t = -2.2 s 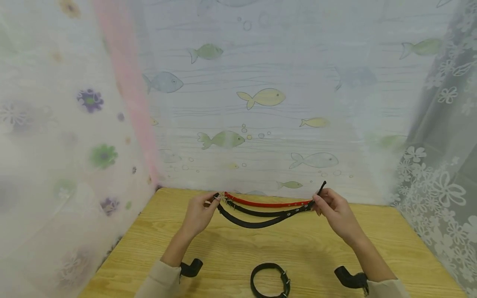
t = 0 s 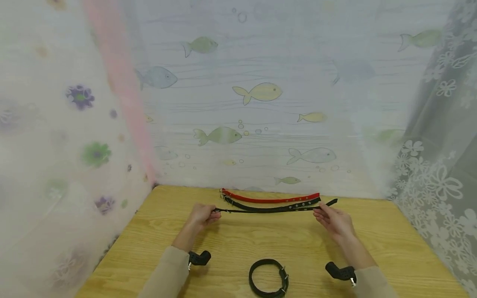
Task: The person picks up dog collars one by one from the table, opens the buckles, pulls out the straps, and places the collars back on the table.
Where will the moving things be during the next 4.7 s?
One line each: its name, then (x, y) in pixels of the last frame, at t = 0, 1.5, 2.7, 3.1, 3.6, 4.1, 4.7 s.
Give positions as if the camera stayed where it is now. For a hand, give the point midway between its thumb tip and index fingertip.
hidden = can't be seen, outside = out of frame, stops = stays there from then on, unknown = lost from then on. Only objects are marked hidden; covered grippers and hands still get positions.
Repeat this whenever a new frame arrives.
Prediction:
black dog collar: (270, 211) (259, 208) (249, 203) stops
dark green dog collar: (268, 278) (268, 278) (268, 278) (263, 269) (263, 252) (264, 234) (263, 230)
left hand: (215, 206) (216, 196) (252, 245) (254, 255) (251, 240) (252, 219) (253, 216)
right hand: (317, 203) (310, 208) (276, 256) (274, 261) (271, 248) (269, 220) (268, 217)

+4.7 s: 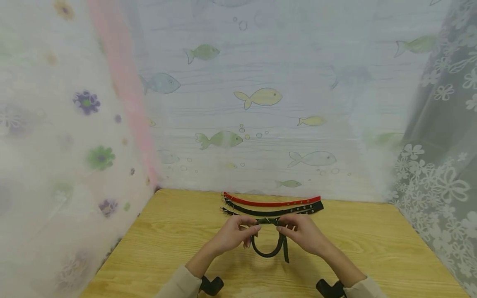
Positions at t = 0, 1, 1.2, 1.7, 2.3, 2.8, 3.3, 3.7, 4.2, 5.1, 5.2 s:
dark green dog collar: (268, 239) (262, 243) (260, 243) (263, 240) (260, 229) (259, 236) (258, 229) (255, 228) stops
left hand: (258, 226) (264, 227) (263, 226) (257, 225) (255, 217) (262, 228) (255, 217) (257, 222) (256, 217) stops
right hand: (274, 226) (266, 230) (265, 230) (257, 237) (266, 229) (263, 227) (269, 219) (264, 222) (265, 218) (267, 214) (271, 210)

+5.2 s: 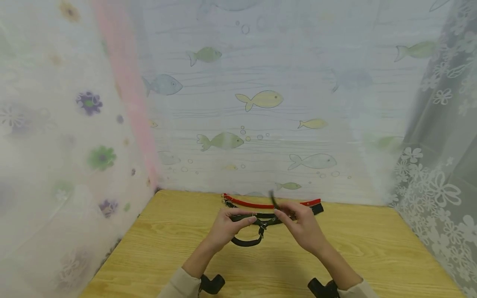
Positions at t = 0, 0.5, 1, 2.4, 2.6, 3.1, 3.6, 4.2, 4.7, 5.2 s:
dark green dog collar: (252, 228) (254, 225) (258, 226) (259, 232) (259, 235) (259, 236) (257, 241) (257, 235) stops
left hand: (253, 217) (249, 213) (256, 217) (263, 228) (261, 231) (261, 230) (261, 231) (261, 233) (260, 225) (270, 228)
right hand: (271, 212) (280, 206) (277, 204) (264, 221) (264, 222) (264, 220) (264, 225) (262, 221) (268, 217) (258, 217)

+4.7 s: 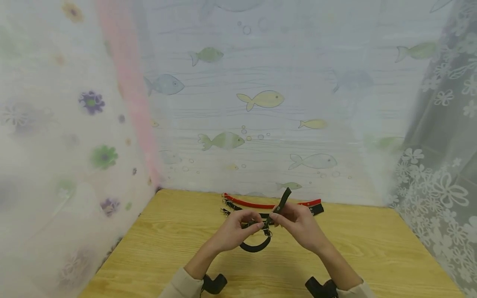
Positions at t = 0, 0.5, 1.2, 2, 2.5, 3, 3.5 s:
left hand: (261, 225) (271, 227) (257, 217) (248, 221) (255, 219) (255, 216) (252, 212)
right hand: (269, 216) (259, 216) (264, 223) (265, 221) (266, 222) (269, 224) (269, 224)

